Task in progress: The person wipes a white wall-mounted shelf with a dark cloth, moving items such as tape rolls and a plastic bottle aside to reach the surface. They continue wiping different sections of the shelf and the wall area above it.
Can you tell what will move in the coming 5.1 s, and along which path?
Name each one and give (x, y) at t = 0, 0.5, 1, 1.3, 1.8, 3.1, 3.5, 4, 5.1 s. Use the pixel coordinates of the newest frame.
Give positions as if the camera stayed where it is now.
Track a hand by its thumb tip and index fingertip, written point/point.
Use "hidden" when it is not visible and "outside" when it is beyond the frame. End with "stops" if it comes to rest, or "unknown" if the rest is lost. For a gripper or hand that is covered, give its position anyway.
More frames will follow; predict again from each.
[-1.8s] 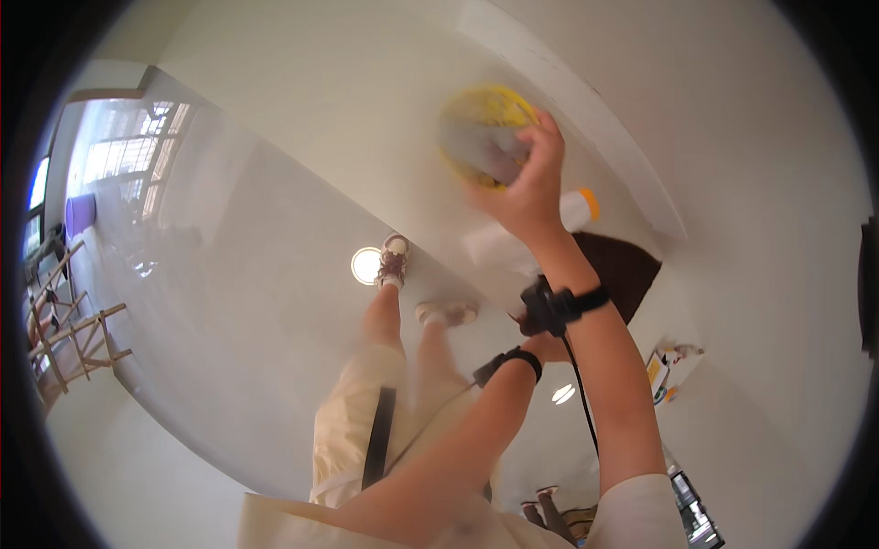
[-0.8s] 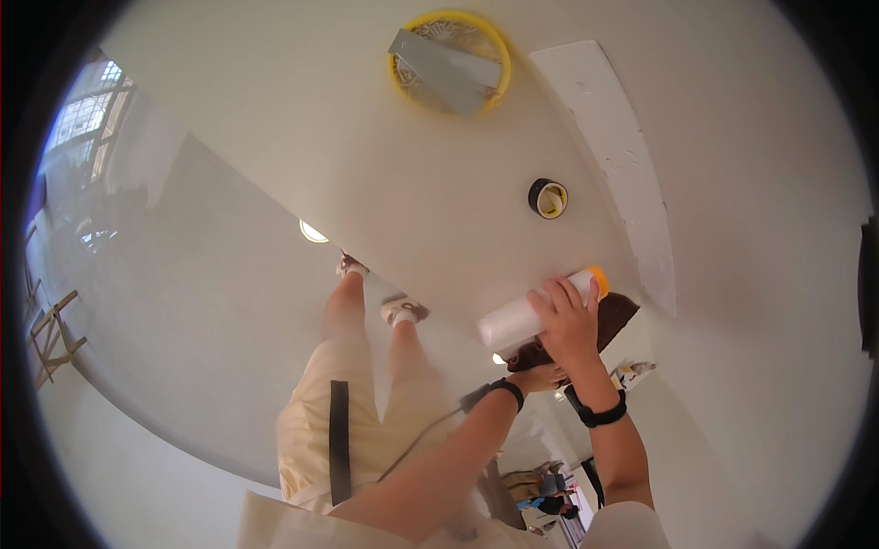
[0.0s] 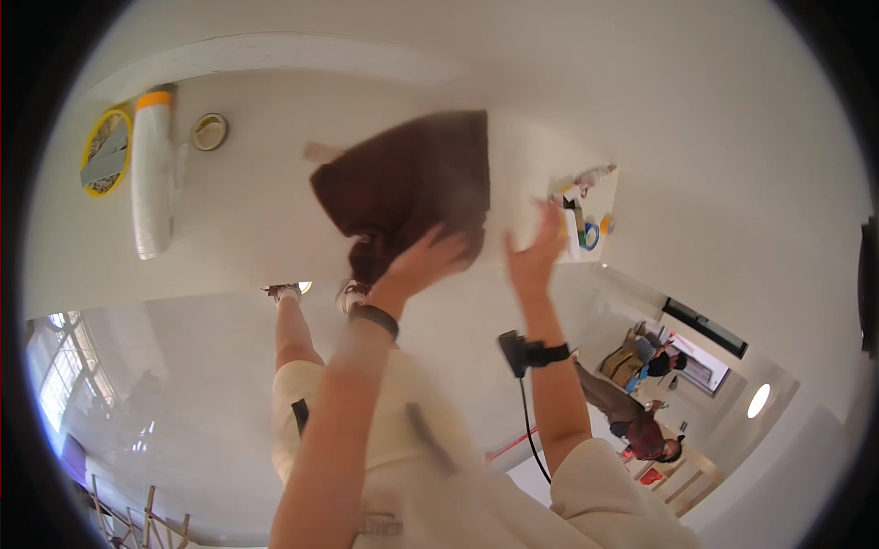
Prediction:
dark brown cloth: (409, 185) (406, 167) stops
white and yellow cardboard box: (569, 224) (569, 224) (573, 217) (569, 221) (568, 215) (569, 223) (505, 216) (54, 242) (99, 155)
green tape roll: hidden (561, 219) (565, 211) (559, 213) (553, 209) (552, 214) (485, 198) hidden (90, 150)
blue tape roll: (589, 236) (589, 236) (589, 236) (579, 233) (566, 232) (573, 232) (553, 220) (194, 212) (106, 141)
small orange tape roll: (606, 225) (606, 225) (606, 225) (606, 225) (596, 225) (588, 235) (565, 226) (189, 211) (105, 142)
left hand: (441, 263)/(462, 256) (469, 258)/(483, 244) (533, 222)/(565, 192) (535, 220)/(574, 191) (539, 216)/(574, 192) (540, 234)/(563, 189) (468, 236)/(483, 157) unknown
right hand: (506, 228)/(540, 199) (570, 239)/(573, 234) (558, 234)/(564, 229) (569, 240)/(590, 232) (589, 229)/(591, 227) (569, 241)/(590, 232) (543, 231)/(571, 218) (195, 242)/(191, 195) (94, 169)/(103, 129)

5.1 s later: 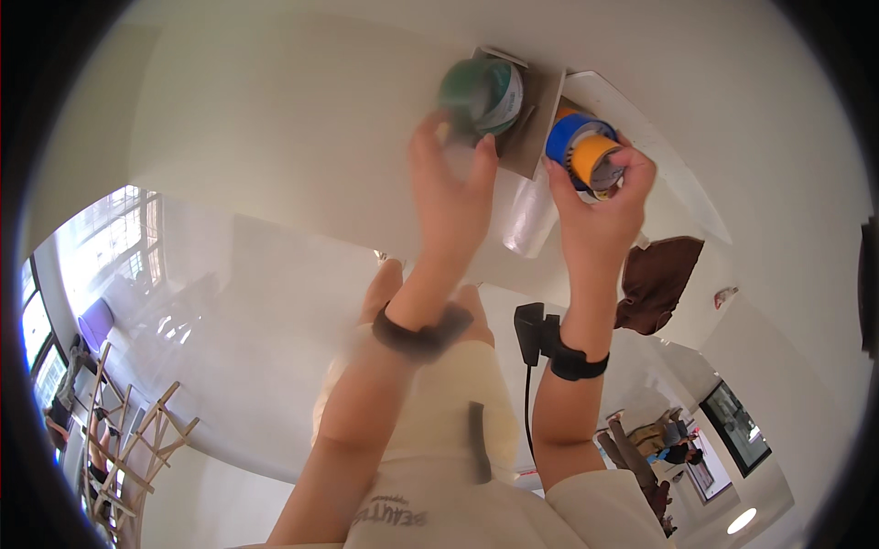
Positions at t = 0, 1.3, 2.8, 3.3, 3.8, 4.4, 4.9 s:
dark brown cloth: (658, 281) (657, 271) (628, 277) (638, 277) (648, 254) (652, 264) (655, 263)
blue tape roll: (578, 147) (535, 132) stops
paint-stained tool with red handle: (725, 296) (725, 296) (700, 285) (650, 231) (617, 233) (593, 192) (578, 210)
left hand: (486, 142)/(446, 113) (671, 284)/(683, 257) (666, 285)/(671, 256) (666, 270)/(677, 253) (676, 280)/(681, 258) stops
right hand: (549, 159)/(612, 154) (668, 368)/(663, 367) (704, 293)/(713, 293) (643, 253)/(654, 229) (614, 263)/(603, 236) (585, 230)/(587, 219) (569, 265)/(545, 233)

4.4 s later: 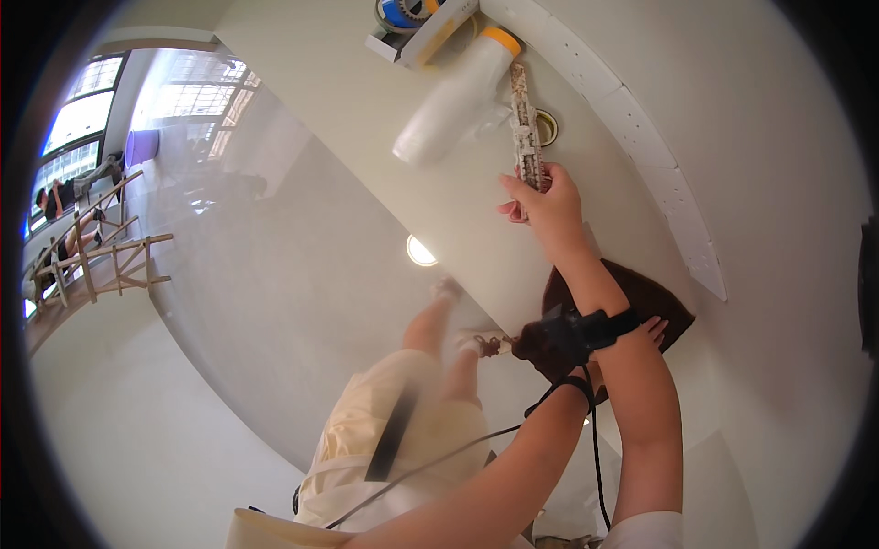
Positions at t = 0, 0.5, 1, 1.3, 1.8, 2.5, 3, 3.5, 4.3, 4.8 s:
dark brown cloth: (618, 313) (620, 311) (620, 313) (615, 317) (579, 307) (500, 240) (538, 211) (633, 328) (688, 400) (690, 394)
paint-stained tool with red handle: (525, 130) (486, 127) stops
left hand: (645, 359)/(660, 326) (644, 361)/(662, 328) (644, 360)/(661, 330) (645, 355)/(662, 327) (610, 362)/(628, 348) (547, 204)/(560, 182) (606, 210)/(622, 165) (675, 356)/(697, 331) (704, 425)/(709, 425) (700, 419)/(712, 418)
right hand: (506, 177)/(523, 176) (455, 191)/(454, 158) (506, 182)/(506, 143) (549, 228)/(565, 183) (663, 339)/(666, 346) (493, 371)/(497, 354) (528, 393)/(529, 385) (560, 443)/(565, 435) (587, 466)/(587, 460) (587, 462)/(587, 457)

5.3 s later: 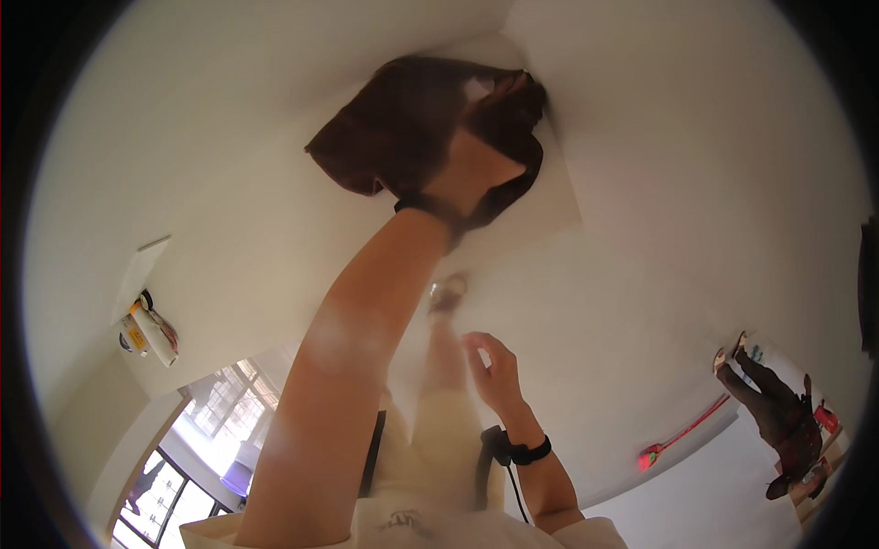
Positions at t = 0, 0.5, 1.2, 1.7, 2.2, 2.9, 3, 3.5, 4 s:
dark brown cloth: (429, 135) (459, 198) (408, 210) (395, 229) (383, 211) (351, 166) (370, 157) (494, 91) (518, 160)
left hand: (520, 130)/(539, 104) (549, 238)/(565, 226) (453, 248)/(474, 217) (423, 251)/(447, 227) (409, 258)/(408, 213) (367, 157)/(373, 124) (383, 136)/(386, 110) (538, 96)/(537, 68) (567, 179)/(568, 152)
right hand: (470, 346)/(467, 340) (463, 377)/(460, 367) (475, 320)/(479, 306) (453, 282)/(467, 269) (348, 288)/(364, 255) (413, 331)/(413, 314) (417, 332)/(419, 317) (465, 330)/(466, 319) (473, 363)/(473, 351)

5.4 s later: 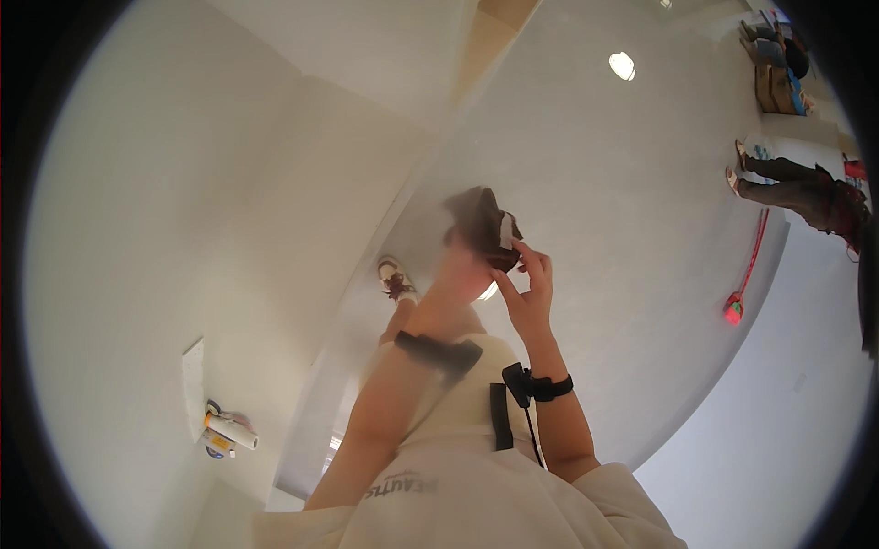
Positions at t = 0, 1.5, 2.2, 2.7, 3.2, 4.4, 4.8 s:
dark brown cloth: (483, 229) (491, 253) (465, 240) (471, 253) (489, 253) (277, 256) (314, 131)
left hand: (479, 233)/(503, 217) (500, 218)/(498, 209) (488, 232)/(497, 229) (499, 260)/(515, 260) (436, 272)/(459, 266) (277, 244)/(291, 230) (357, 122)/(339, 94)
right hand: (500, 270)/(517, 242) (566, 274)/(549, 269) (530, 278)/(524, 276) (507, 267)/(505, 260) (526, 267)/(528, 253) (407, 281)/(401, 281) (428, 251)/(419, 262)

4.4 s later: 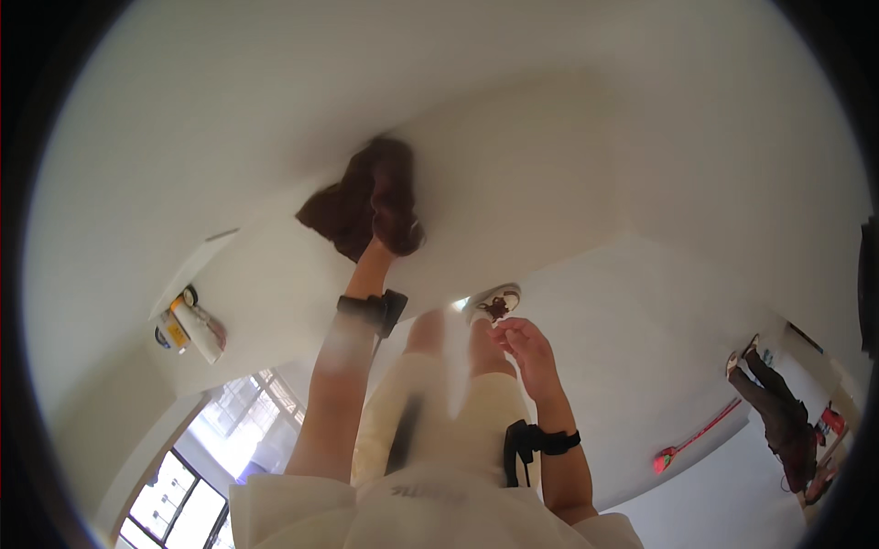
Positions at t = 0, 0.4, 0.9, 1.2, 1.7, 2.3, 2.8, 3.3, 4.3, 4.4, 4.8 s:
dark brown cloth: (371, 199) (510, 122) (517, 121) stops
left hand: (379, 188)/(401, 184) (555, 151)/(556, 111) (564, 135)/(547, 103) (566, 127)/(543, 101) (569, 125)/(543, 89) (561, 137)/(552, 116) (564, 132)/(550, 106) (561, 140)/(553, 106) (562, 121)/(558, 102) (559, 138)/(555, 107) (562, 130)/(559, 102)
right hand: (512, 332)/(502, 326) (542, 317)/(525, 318) (546, 319)/(530, 318) (550, 310)/(535, 311) (528, 324)/(514, 324) (543, 314)/(526, 315) (562, 326)/(548, 323) (556, 321)/(539, 322) (551, 323)/(540, 322) (553, 325)/(543, 323) (563, 322)/(549, 324)

